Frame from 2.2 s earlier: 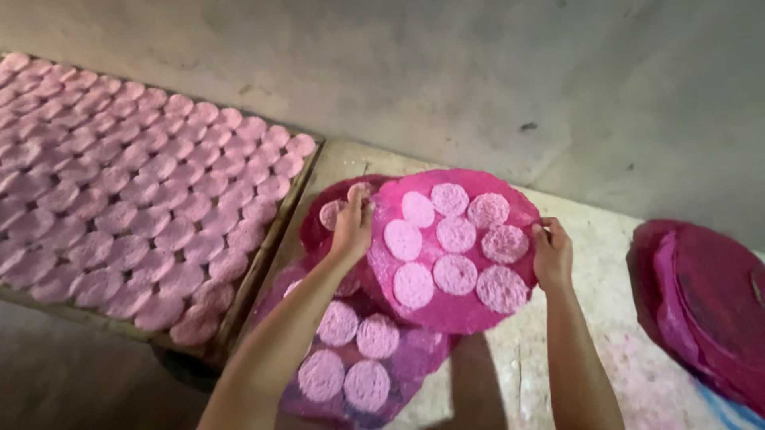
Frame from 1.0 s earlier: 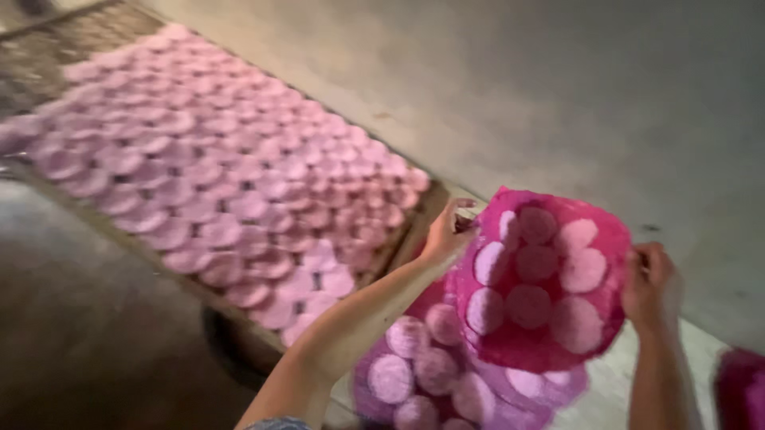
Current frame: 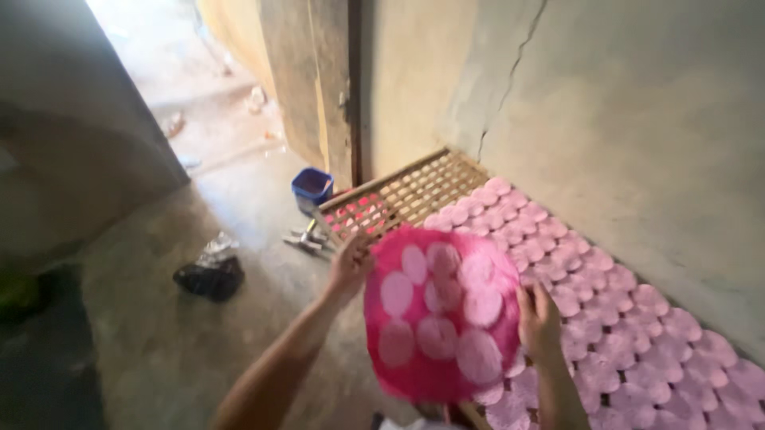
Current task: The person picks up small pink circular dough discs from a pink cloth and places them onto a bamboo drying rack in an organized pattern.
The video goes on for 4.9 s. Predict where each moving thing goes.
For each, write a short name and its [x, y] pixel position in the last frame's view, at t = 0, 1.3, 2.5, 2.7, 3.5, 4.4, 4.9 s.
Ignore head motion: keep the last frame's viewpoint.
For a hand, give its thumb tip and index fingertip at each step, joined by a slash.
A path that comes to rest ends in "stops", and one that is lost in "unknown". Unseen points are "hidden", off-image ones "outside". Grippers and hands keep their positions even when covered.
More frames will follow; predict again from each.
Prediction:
round pink cloth: [442, 313] [388, 214] stops
pink dough disc: [480, 270] [404, 159] [468, 144] [464, 117] stops
pink dough disc: [443, 260] hidden [392, 191] [392, 191] [413, 159] [415, 125] [444, 108]
pink dough disc: [482, 305] [408, 203] stops
pink dough disc: [414, 264] [372, 154] stops
pink dough disc: [443, 295] [388, 181] stops
pink dough disc: [397, 294] [351, 183] stops
pink dough disc: [478, 356] [393, 230] stops
pink dough disc: [436, 338] [374, 207] stops
pink dough disc: [396, 343] [345, 205] stops
left hand: [372, 255]/[373, 237] [401, 188]/[411, 180] [465, 158]/[465, 156] [431, 163]/[439, 163] [420, 168]/[420, 161] [417, 169]/[423, 170] [445, 154]/[448, 150]
right hand: [521, 288]/[522, 290] [405, 194]/[408, 185] [477, 172]/[488, 162] [462, 164]/[470, 154] [434, 184]/[432, 186] [414, 171]/[419, 170] [461, 163]/[464, 160]

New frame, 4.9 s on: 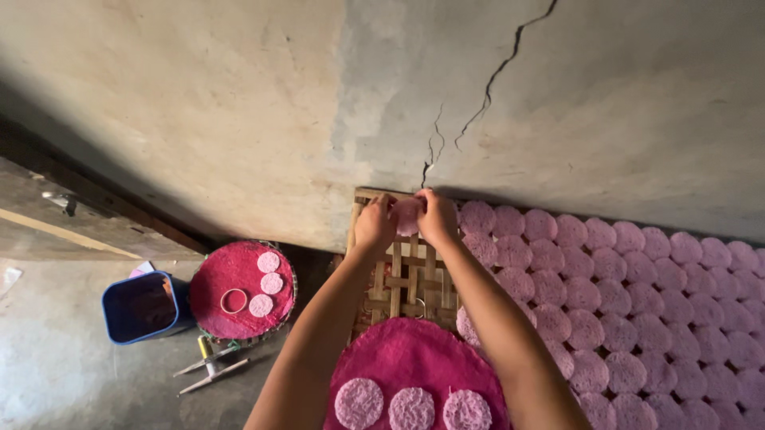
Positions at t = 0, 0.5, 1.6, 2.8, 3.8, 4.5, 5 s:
pink dough disc: [408, 215] [416, 198] stops
pink dough disc: [467, 411] [467, 411] [422, 239] [383, 188] stops
pink dough disc: [359, 404] [359, 404] [359, 404] [352, 337] [428, 223] [445, 234] [445, 234]
pink dough disc: [411, 408] [411, 408] [411, 408] [411, 408] [411, 408] [424, 363] [415, 236]
left hand: [394, 211]/[393, 199] [425, 337]/[433, 324] [399, 233]/[409, 232] [341, 332]/[349, 317] [368, 375]/[364, 354] [428, 402]/[414, 379] [348, 400]/[337, 382]
right hand: [419, 204]/[418, 195] [481, 294]/[485, 280] [441, 238]/[436, 221] [387, 336]/[382, 328] [440, 225]/[441, 199] [438, 347]/[425, 345] [425, 225]/[425, 214]

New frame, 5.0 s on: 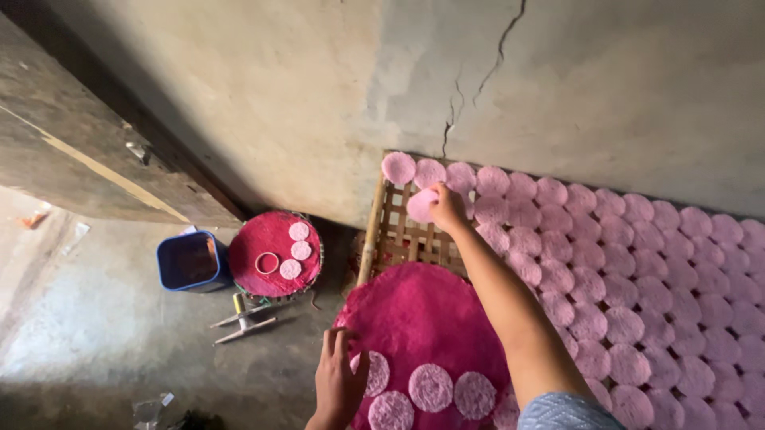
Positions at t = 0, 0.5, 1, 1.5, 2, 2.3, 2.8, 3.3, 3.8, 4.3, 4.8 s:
round pink cloth: [421, 349] [421, 349] [421, 349] [421, 349] [421, 349] [421, 349] [421, 349] [426, 384] [404, 356] stops
pink dough disc: [371, 373] [371, 373] [371, 373] [371, 388] [379, 300] [385, 200] [387, 192] stops
pink dough disc: [475, 394] [475, 394] [475, 394] [475, 394] [475, 394] [475, 394] [475, 394] [475, 394] [491, 429] [488, 324] [454, 232]
left hand: [366, 352]/[355, 335] [360, 354]/[352, 336] [348, 365]/[341, 348] [371, 354]/[368, 340] [395, 352]/[387, 316] [337, 347]/[325, 318] [327, 348]/[314, 323] [363, 374]/[357, 345] [473, 416]/[472, 393] [423, 385]/[419, 367] [334, 372]/[325, 354]
right hand: [432, 199]/[432, 189] [464, 207]/[466, 200] [450, 224]/[441, 214] [414, 327]/[401, 326] [404, 283]/[388, 282] [396, 200]/[392, 199] [408, 201]/[411, 182] [513, 387]/[520, 379] outside [501, 326]/[499, 313] [465, 228]/[470, 211]

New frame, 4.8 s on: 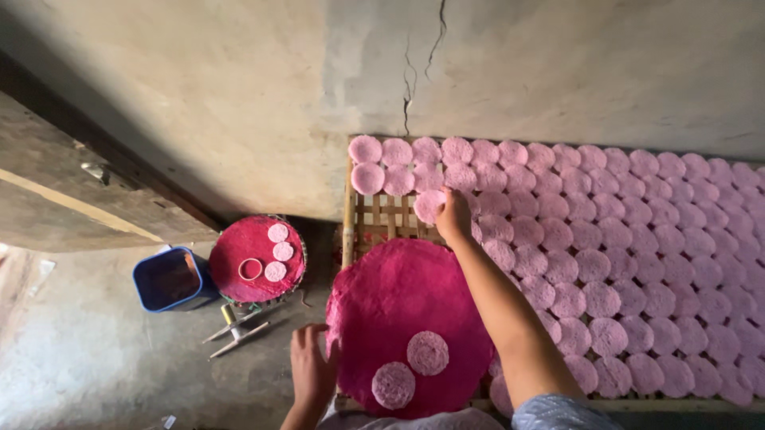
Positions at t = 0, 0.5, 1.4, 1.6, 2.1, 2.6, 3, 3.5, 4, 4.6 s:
round pink cloth: [409, 325] [409, 325] [409, 325] [409, 325] [409, 325] [409, 325] [409, 325] [409, 325] [395, 346] [626, 282]
pink dough disc: [427, 352] [427, 352] [434, 281] [378, 229] [390, 218] stops
pink dough disc: [393, 385] [393, 385] [393, 385] [393, 385] [393, 385] [368, 423] [345, 265] [348, 205] [358, 223] [358, 223]
left hand: [335, 345]/[324, 330] [405, 371]/[396, 340] [339, 359]/[335, 340] [317, 360]/[312, 342] [376, 397]/[379, 358] outside/[362, 412] [339, 261]/[326, 248] [338, 210]/[336, 202] [308, 317]/[315, 315] [323, 373]/[314, 372]
right hand: [440, 203]/[442, 186] [447, 332]/[444, 323] [443, 283]/[440, 280] [387, 229]/[383, 217] [392, 271]/[391, 255] [388, 353]/[388, 339] [366, 247]/[355, 241] [364, 205]/[359, 190] [406, 290]/[415, 271] [722, 345]/[738, 340]

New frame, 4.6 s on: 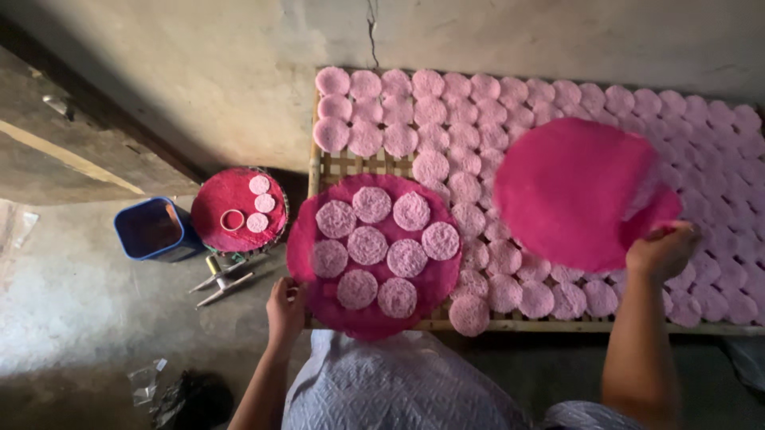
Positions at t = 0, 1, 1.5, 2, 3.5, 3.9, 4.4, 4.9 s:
pink dough disc: [411, 211] [395, 215] [400, 206] [396, 190] [413, 176] stops
pink dough disc: [372, 204] [372, 204] [372, 204] [372, 204] [364, 187] [381, 172] stops
pink dough disc: [367, 245] [367, 245] [367, 245] [367, 245] [367, 245] [367, 245] [354, 285] [329, 159]
left hand: [303, 283]/[295, 283] [346, 251]/[345, 233] [392, 198]/[387, 192] [377, 180]/[372, 168] [342, 178]/[336, 169] [346, 264]/[351, 241] [359, 282]/[347, 274] [318, 167]/[316, 157]
right hand: [658, 229]/[671, 223] [395, 232]/[397, 228] [409, 197]/[408, 184] [405, 183]/[406, 161] [365, 173]/[366, 157] [376, 239]/[377, 229] [376, 277]/[361, 286] [342, 160]/[339, 140]

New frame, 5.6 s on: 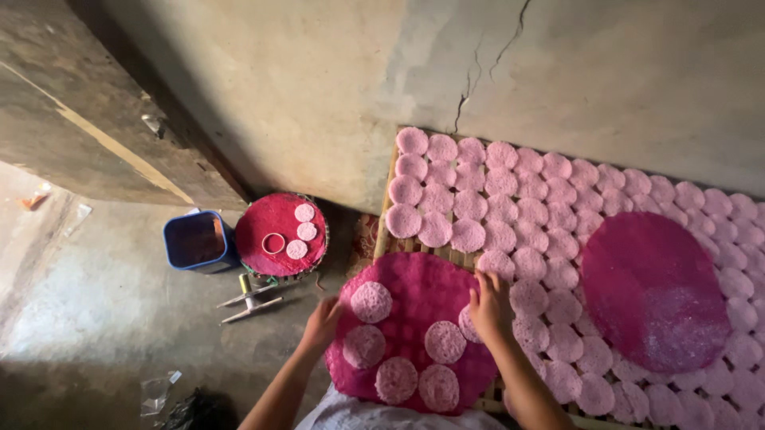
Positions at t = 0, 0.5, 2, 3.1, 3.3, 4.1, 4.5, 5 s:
round pink cloth: [414, 331] [443, 355] [682, 361] stops
pink dough disc: [396, 380] [446, 415] [727, 401] [641, 362] [608, 356] stops
pink dough disc: [363, 346] [404, 370] [684, 338] [684, 338] [660, 330] [548, 380] [552, 378] [559, 380]
left hand: [341, 300]/[340, 298] [360, 344]/[358, 336] [623, 362]/[634, 346] [545, 330]/[537, 313] [534, 329]/[523, 319] [503, 363]/[511, 357] [509, 364]/[511, 346] [518, 364]/[515, 345]
right hand: [472, 290]/[477, 270] [503, 313]/[510, 306] [656, 391]/[643, 389] [581, 326]/[589, 313] [641, 317]/[638, 297] [547, 370]/[544, 359] [541, 359]/[545, 345] [537, 361]/[542, 342]

